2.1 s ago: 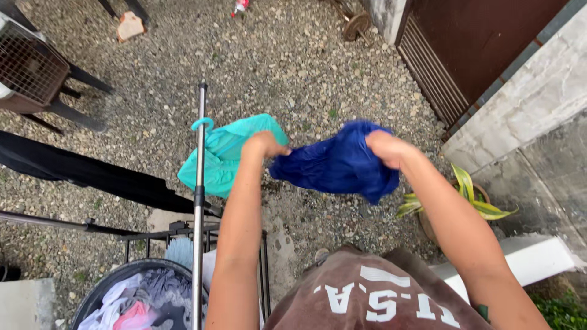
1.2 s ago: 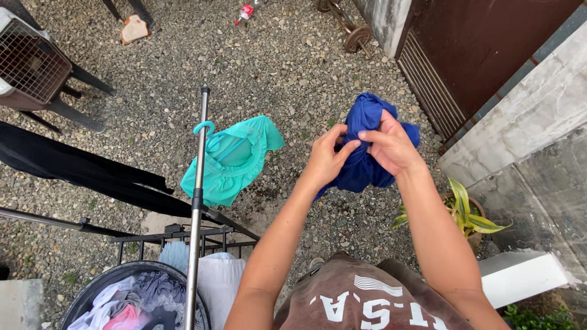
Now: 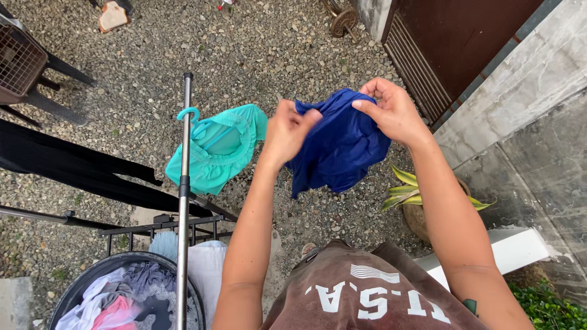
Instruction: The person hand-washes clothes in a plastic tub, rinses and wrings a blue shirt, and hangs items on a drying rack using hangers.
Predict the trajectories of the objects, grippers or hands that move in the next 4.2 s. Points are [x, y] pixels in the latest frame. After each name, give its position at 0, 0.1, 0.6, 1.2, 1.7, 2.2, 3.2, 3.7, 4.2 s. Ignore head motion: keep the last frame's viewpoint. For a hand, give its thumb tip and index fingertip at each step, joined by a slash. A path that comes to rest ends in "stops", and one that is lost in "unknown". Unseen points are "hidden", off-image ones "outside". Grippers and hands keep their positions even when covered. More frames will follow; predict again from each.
navy blue shirt: [339, 142] [345, 136] [349, 168] [328, 157] [326, 166] [334, 162] [352, 140] [356, 146] [343, 134]
left hand: [314, 114]/[299, 114] [331, 115]/[312, 114] [346, 151]/[349, 151] [314, 127]/[318, 126] [314, 141]/[322, 144] [316, 138]/[321, 139] [340, 124]/[326, 97] [350, 97]/[344, 105] [318, 129]/[324, 110]
right hand: [355, 105]/[360, 99] [359, 96]/[365, 89] [337, 137]/[339, 127] [335, 150]/[328, 125] [331, 141]/[329, 141] [344, 141]/[345, 133] [387, 88]/[376, 98] [381, 123]/[382, 93] [404, 87]/[411, 84]

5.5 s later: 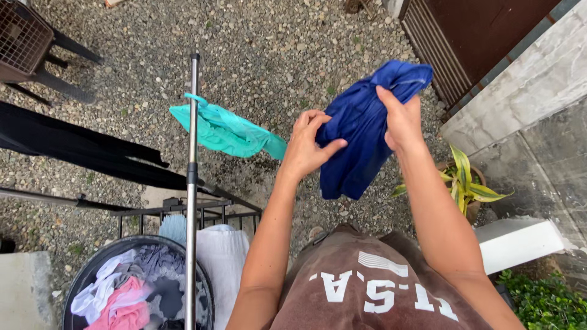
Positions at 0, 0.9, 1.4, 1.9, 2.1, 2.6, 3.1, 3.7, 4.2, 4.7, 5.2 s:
navy blue shirt: [362, 128] [345, 142] [345, 135] [346, 149] [349, 155] [349, 150] [350, 151] [356, 150] [339, 145] [337, 136] [354, 102]
left hand: [344, 137]/[329, 120] [330, 126]/[338, 99] [307, 109]/[308, 92] [325, 118]/[328, 128] [329, 119]/[339, 121] [328, 127]/[337, 127] [315, 123]/[316, 121] [345, 142]/[326, 100] [380, 100]/[376, 81] [294, 115]/[291, 80] [276, 25]/[275, 17]
right hand: [379, 89]/[383, 78] [346, 116]/[345, 102] [361, 107]/[366, 105] [341, 132]/[352, 124] [340, 136]/[350, 118] [348, 146]/[353, 138] [356, 128]/[363, 116] [363, 123]/[352, 89] [380, 125]/[380, 113] [419, 90]/[421, 86] [472, 22]/[467, 28]

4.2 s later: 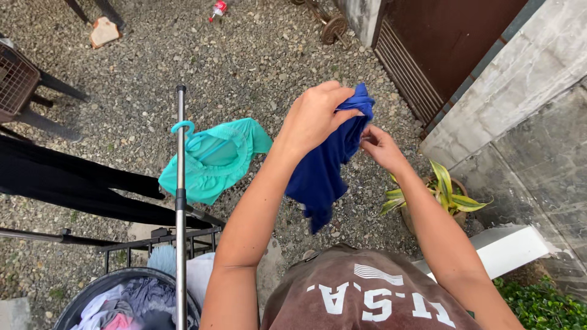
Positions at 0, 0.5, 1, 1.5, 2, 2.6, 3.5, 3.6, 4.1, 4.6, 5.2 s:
navy blue shirt: [326, 160] [323, 152] [336, 120] [332, 150] [316, 182] [320, 148] [307, 170] [313, 165] [332, 150] [344, 181] [355, 156]
left hand: [358, 115]/[352, 99] [283, 133]/[279, 102] [265, 56]/[264, 50] [285, 91]/[281, 91] [314, 128]/[315, 125] [299, 135]/[306, 110] [289, 117]/[303, 118] [300, 125]/[308, 120] [326, 116]/[332, 102] [358, 144]/[365, 129] [353, 138]/[361, 130]
right hand: [362, 143]/[361, 132] [393, 110]/[394, 106] [427, 51]/[424, 56] [404, 110]/[400, 109] [349, 130]/[346, 99] [337, 138]/[343, 119] [336, 139]/[339, 138] [345, 120]/[346, 121] [347, 140]/[344, 141] [335, 159]/[327, 160] [338, 157]/[333, 156]

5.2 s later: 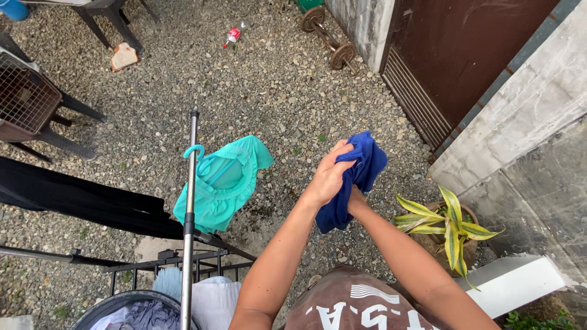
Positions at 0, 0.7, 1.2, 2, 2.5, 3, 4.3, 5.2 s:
navy blue shirt: [356, 179] [342, 197] [331, 183] [330, 175] [331, 184] [317, 175] [330, 177] [321, 213]
left hand: [353, 163]/[361, 156] [347, 156]/[354, 145] [304, 137]/[308, 130] [334, 129]/[337, 114] [336, 139]/[338, 125] [285, 132]/[286, 122] [310, 152]/[319, 135] [261, 222]/[250, 223]
right hand: [339, 179]/[334, 177] [331, 211]/[327, 209] [369, 164]/[365, 163] [347, 171]/[347, 168] [321, 191]/[322, 193] [380, 151]/[388, 151] [374, 151]/[390, 120] [333, 168]/[338, 168]

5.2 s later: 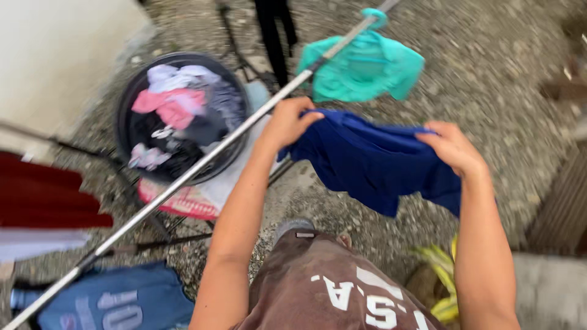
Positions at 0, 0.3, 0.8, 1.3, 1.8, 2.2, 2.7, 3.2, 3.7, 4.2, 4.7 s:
navy blue shirt: [371, 160] [341, 162] [258, 199] [224, 232] [216, 199] stops
left hand: [323, 118]/[314, 112] [306, 135]/[305, 130] [149, 194]/[121, 174] outside outside outside outside outside outside outside outside
right hand: [419, 138]/[422, 142] [384, 144]/[388, 128] [258, 174]/[263, 167] [211, 208]/[219, 207] [205, 181]/[211, 183] [201, 173]/[205, 172] stops

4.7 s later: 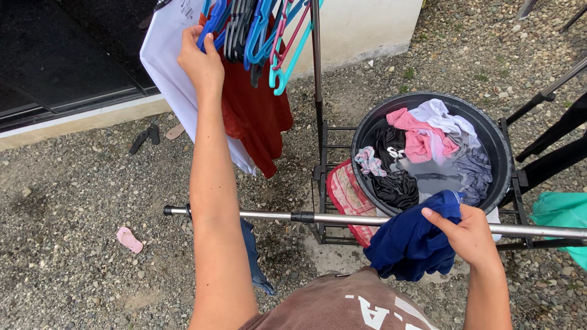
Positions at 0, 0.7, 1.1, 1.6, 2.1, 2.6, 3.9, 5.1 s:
navy blue shirt: [415, 240] [413, 241] [409, 240] [405, 238] [401, 240] [401, 241] [400, 240] outside
blue plastic hanger: [216, 23] [223, 22] [222, 14] [223, 9] [232, 15] [233, 14] [258, 81] outside
left hand: [207, 34]/[201, 29] [220, 31]/[214, 28] [221, 24]/[215, 22] [222, 31]/[215, 27] [272, 24]/[259, 12] [227, 22]/[216, 7] [247, 72]/[241, 71] [434, 163]/[467, 166]
right hand: [426, 213]/[428, 215] [426, 213]/[428, 215] [425, 214]/[426, 216] [419, 214]/[420, 215] [414, 214]/[418, 218] [418, 217]/[419, 219] [419, 214]/[422, 214] outside

